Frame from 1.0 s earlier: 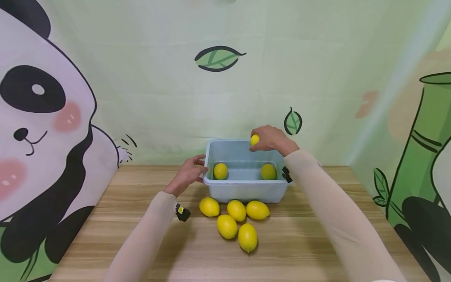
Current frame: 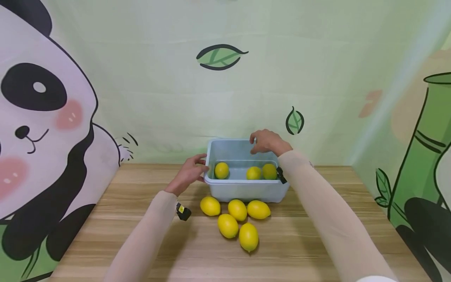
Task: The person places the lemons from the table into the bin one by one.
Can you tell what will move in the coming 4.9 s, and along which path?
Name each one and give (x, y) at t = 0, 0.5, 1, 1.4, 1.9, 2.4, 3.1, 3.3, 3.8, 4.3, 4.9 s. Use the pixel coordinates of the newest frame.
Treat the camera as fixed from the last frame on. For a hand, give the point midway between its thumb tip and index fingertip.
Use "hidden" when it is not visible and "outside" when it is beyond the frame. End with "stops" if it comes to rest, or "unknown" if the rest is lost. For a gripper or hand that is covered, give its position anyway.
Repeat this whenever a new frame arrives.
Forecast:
right hand: (247, 148) (246, 147) (244, 152) (241, 159) (240, 169) (243, 187) (239, 216) (239, 222) (237, 233) (240, 241) (241, 238)

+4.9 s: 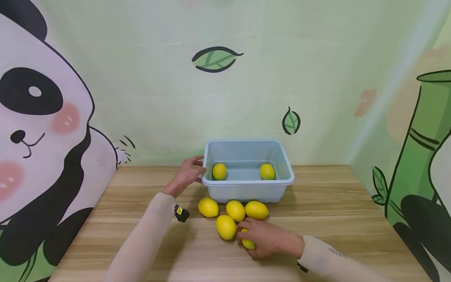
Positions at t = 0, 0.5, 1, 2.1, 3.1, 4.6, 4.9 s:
yellow lemon: (248, 240) (249, 230) (251, 213) (259, 171) (254, 149) (248, 145) (249, 147)
right hand: (240, 239) (239, 229) (240, 213) (247, 173) (243, 152) stops

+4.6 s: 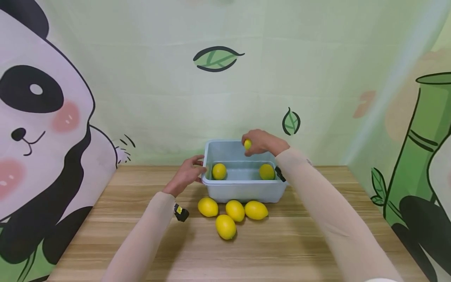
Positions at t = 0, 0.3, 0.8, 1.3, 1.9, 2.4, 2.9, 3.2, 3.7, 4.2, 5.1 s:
yellow lemon: (249, 145) (249, 147) (249, 151) (253, 179) stops
right hand: (240, 150) (240, 152) (240, 156) (242, 158) (243, 154) (246, 154) (255, 153) (262, 154) (275, 153) (280, 159) (280, 162)

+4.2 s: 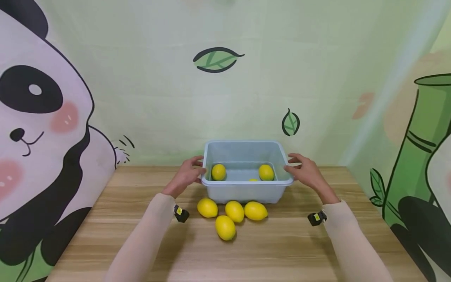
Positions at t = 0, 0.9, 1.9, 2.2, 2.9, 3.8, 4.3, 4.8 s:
left hand: (205, 161) (206, 161) (199, 166) (205, 177) (224, 206) (232, 226) (230, 233) (228, 228)

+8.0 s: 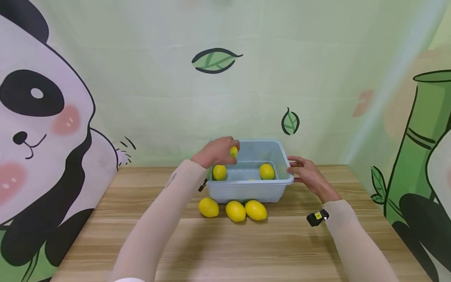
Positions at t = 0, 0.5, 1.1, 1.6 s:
yellow lemon: (233, 151) (236, 149) (241, 151) (230, 177)

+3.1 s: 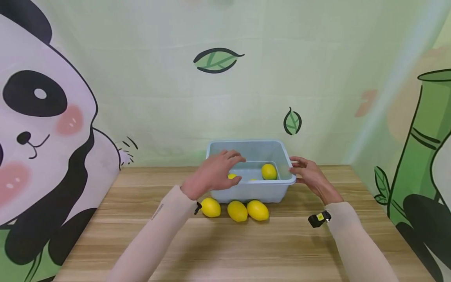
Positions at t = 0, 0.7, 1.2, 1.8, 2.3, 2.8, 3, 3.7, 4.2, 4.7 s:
yellow lemon: (211, 208) (211, 208) (211, 208) (211, 208) (213, 209) (209, 218) (208, 219) (210, 217) (216, 215) (218, 204)
left hand: (239, 168) (230, 187) (219, 204) (216, 206) (217, 209) (215, 215) (213, 216) (210, 215) (218, 211) (221, 202)

